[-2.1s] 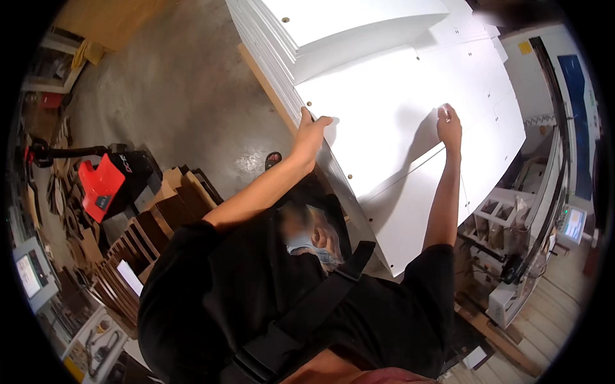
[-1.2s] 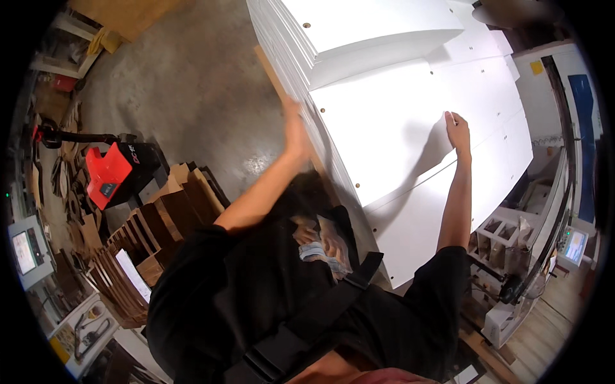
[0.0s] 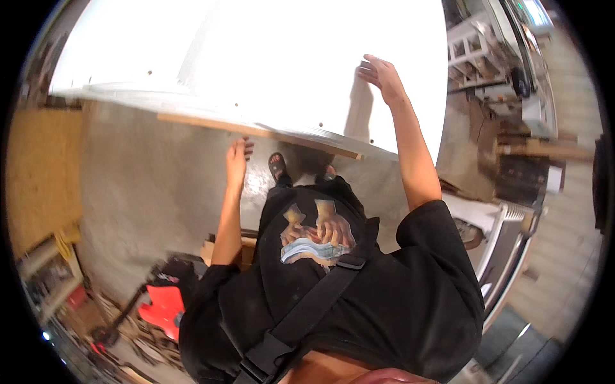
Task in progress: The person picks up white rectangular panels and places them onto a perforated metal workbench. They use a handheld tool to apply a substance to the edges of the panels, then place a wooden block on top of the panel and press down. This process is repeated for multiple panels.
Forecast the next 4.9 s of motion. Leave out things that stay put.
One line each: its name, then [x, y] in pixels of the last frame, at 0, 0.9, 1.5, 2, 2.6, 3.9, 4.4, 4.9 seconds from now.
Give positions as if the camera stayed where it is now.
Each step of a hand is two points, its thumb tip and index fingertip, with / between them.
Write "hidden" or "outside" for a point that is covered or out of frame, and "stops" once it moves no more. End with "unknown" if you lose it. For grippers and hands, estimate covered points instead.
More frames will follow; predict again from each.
left hand: [243, 141]/[249, 138] [446, 214]/[441, 206] [486, 124]/[483, 115] [483, 75]/[478, 67] outside outside outside outside
right hand: [372, 56]/[363, 58] [453, 196]/[447, 190] [430, 213]/[428, 218] [440, 86]/[436, 90] [431, 24]/[429, 27] outside stops

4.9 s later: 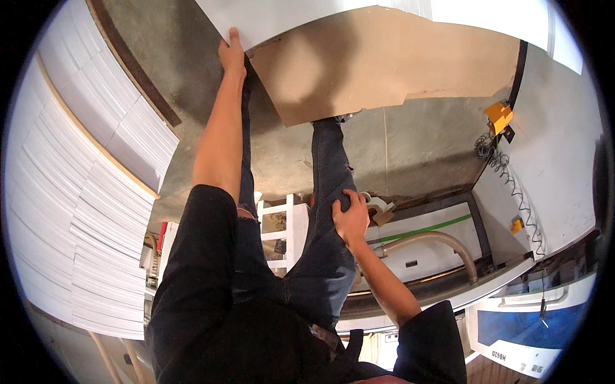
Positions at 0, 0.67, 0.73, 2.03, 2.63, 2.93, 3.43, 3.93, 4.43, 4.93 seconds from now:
small stack of white panels: [283, 14] [259, 17] [267, 16] [413, 338] [388, 344] [381, 338] [426, 319] [441, 311] [446, 300] [429, 283]
left hand: [234, 28]/[233, 33] [228, 44]/[238, 50] [227, 44]/[238, 52] [407, 246]/[388, 217] [430, 312]/[425, 292] [413, 315]/[415, 291] [452, 302]/[460, 284] [469, 299]/[474, 290] [471, 294]/[476, 285] [484, 297]/[486, 294]
right hand: [338, 202]/[347, 191] [327, 194]/[337, 184] [326, 190]/[336, 178] [392, 311]/[384, 291] [345, 326]/[344, 310] [334, 328]/[332, 311] [388, 318]/[380, 308] [410, 313]/[403, 307] [414, 306]/[410, 300] [406, 315]/[395, 312]

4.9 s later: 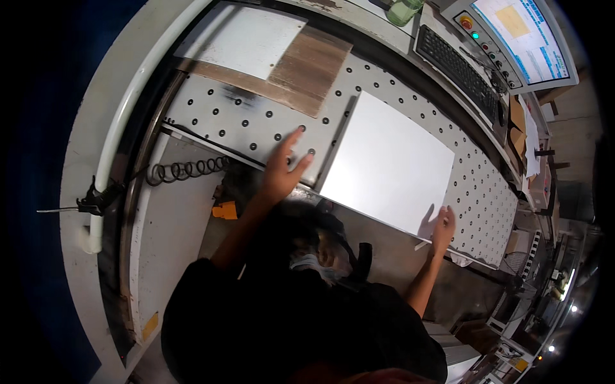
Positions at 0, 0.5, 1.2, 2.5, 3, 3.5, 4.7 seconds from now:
white panel with drilled holes: [245, 40] [245, 40] [245, 40] [256, 92] stops
black air blow gun with coiled hose: [96, 201] [93, 196] [399, 172] [359, 139] [249, 130] [196, 90] [267, 221]
left hand: [311, 159]/[301, 132] [103, 172]/[68, 195] [374, 183]/[384, 126] [279, 128]/[275, 108] [260, 130]/[271, 129] [204, 80]/[207, 87] [264, 236]/[270, 224]
right hand: [443, 208]/[448, 207] [386, 170]/[390, 157] [388, 171]/[397, 155] [349, 149]/[346, 153] [289, 177]/[294, 144] [360, 137]/[353, 134] [362, 133]/[352, 136]

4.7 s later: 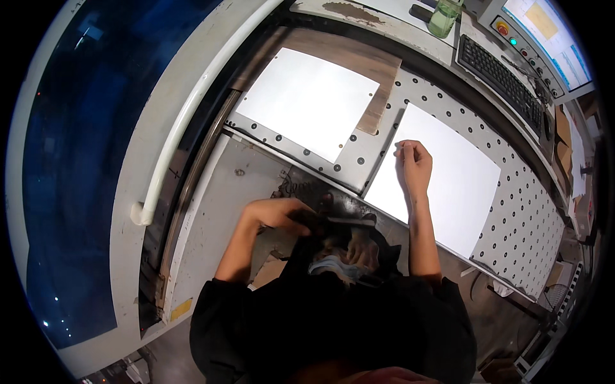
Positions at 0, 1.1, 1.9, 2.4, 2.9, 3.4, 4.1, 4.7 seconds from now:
white panel with drilled holes: [309, 104] [309, 104] [307, 100] [314, 105] [375, 151] [472, 238] [503, 248] [507, 238]
brown wooden board: [357, 56] [357, 56] [357, 56] [357, 56] [357, 56] [357, 56] [357, 56] [344, 73]
black air blow gun with coiled hose: [312, 222] [167, 161] [155, 188] stops
left hand: [307, 233]/[315, 225] [181, 155]/[185, 148] [258, 117]/[241, 101] [256, 101]/[242, 98] [300, 124]/[293, 129] [410, 229]/[424, 202] [426, 236]/[434, 223] [337, 100]/[326, 82]
right hand: [408, 144]/[399, 147] [408, 146]/[400, 148] [328, 165]/[349, 143] [341, 142]/[361, 142] [399, 223]/[409, 199] [457, 283]/[455, 272] [489, 268]/[485, 263] [482, 239]/[487, 237]

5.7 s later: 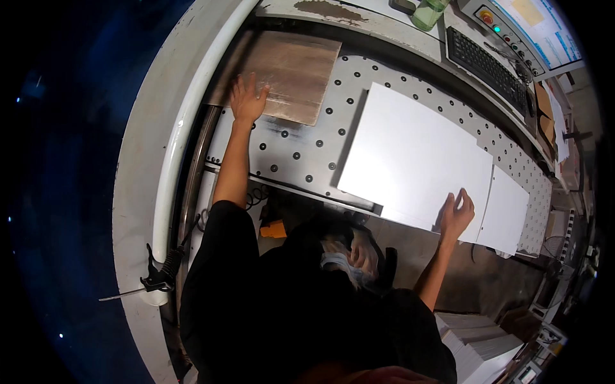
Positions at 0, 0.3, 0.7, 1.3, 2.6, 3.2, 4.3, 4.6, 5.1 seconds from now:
plain white panel: [408, 154] [358, 118] [277, 81] [278, 58] [254, 58] [251, 55] [269, 52] [272, 53] [267, 45]
brown wooden board: [279, 77] [266, 73] [322, 77] [322, 77] [322, 77] [298, 70] [301, 76] stops
left hand: [268, 87]/[252, 72] [265, 77]/[254, 72] [286, 93]/[271, 77] [296, 80]/[279, 66] [245, 87]/[221, 85] [250, 94]/[222, 91] [239, 97]/[212, 97] [240, 95]/[215, 95] [245, 95]/[217, 94]
right hand: [451, 195]/[463, 189] [404, 154]/[418, 145] [326, 169]/[336, 146] [321, 186]/[331, 154] [318, 167]/[325, 136] [312, 126]/[316, 105] [255, 109]/[254, 85] stops

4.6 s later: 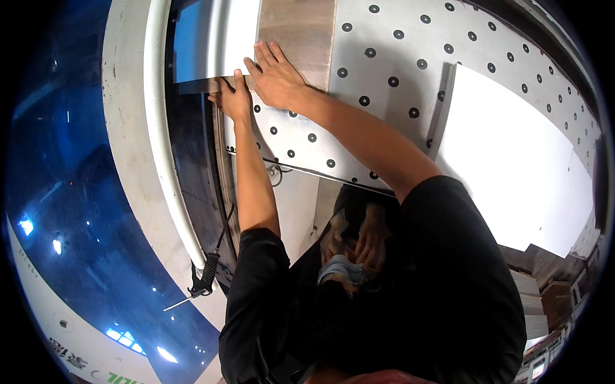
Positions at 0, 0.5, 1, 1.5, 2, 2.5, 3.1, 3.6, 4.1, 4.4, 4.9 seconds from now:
plain white panel: [223, 38] [203, 43] [192, 59] [177, 116] [177, 116] [177, 116] [177, 116] [177, 116] [177, 116] hidden hidden
black air blow gun with coiled hose: [204, 278] [204, 278] [204, 278] [208, 279] [208, 268] [378, 271] [442, 255] [442, 239] [419, 249] [412, 249] [398, 246]
left hand: [238, 71]/[216, 76] [244, 67]/[218, 73] [252, 57]/[232, 61] [274, 87]/[246, 78] [334, 195]/[328, 174] [382, 193]/[387, 184] [403, 210]/[407, 210] [397, 202]/[395, 209] [367, 191]/[348, 205] [369, 198]/[352, 212] [364, 192]/[343, 205]
right hand: [259, 81]/[249, 56] [259, 83]/[251, 55] [266, 80]/[256, 57] [232, 277]/[194, 285] [212, 275]/[212, 265] [374, 280]/[376, 276] [438, 264]/[439, 260] [431, 244]/[434, 241] [405, 252]/[408, 244] [398, 251]/[404, 242] [388, 250]/[391, 238]

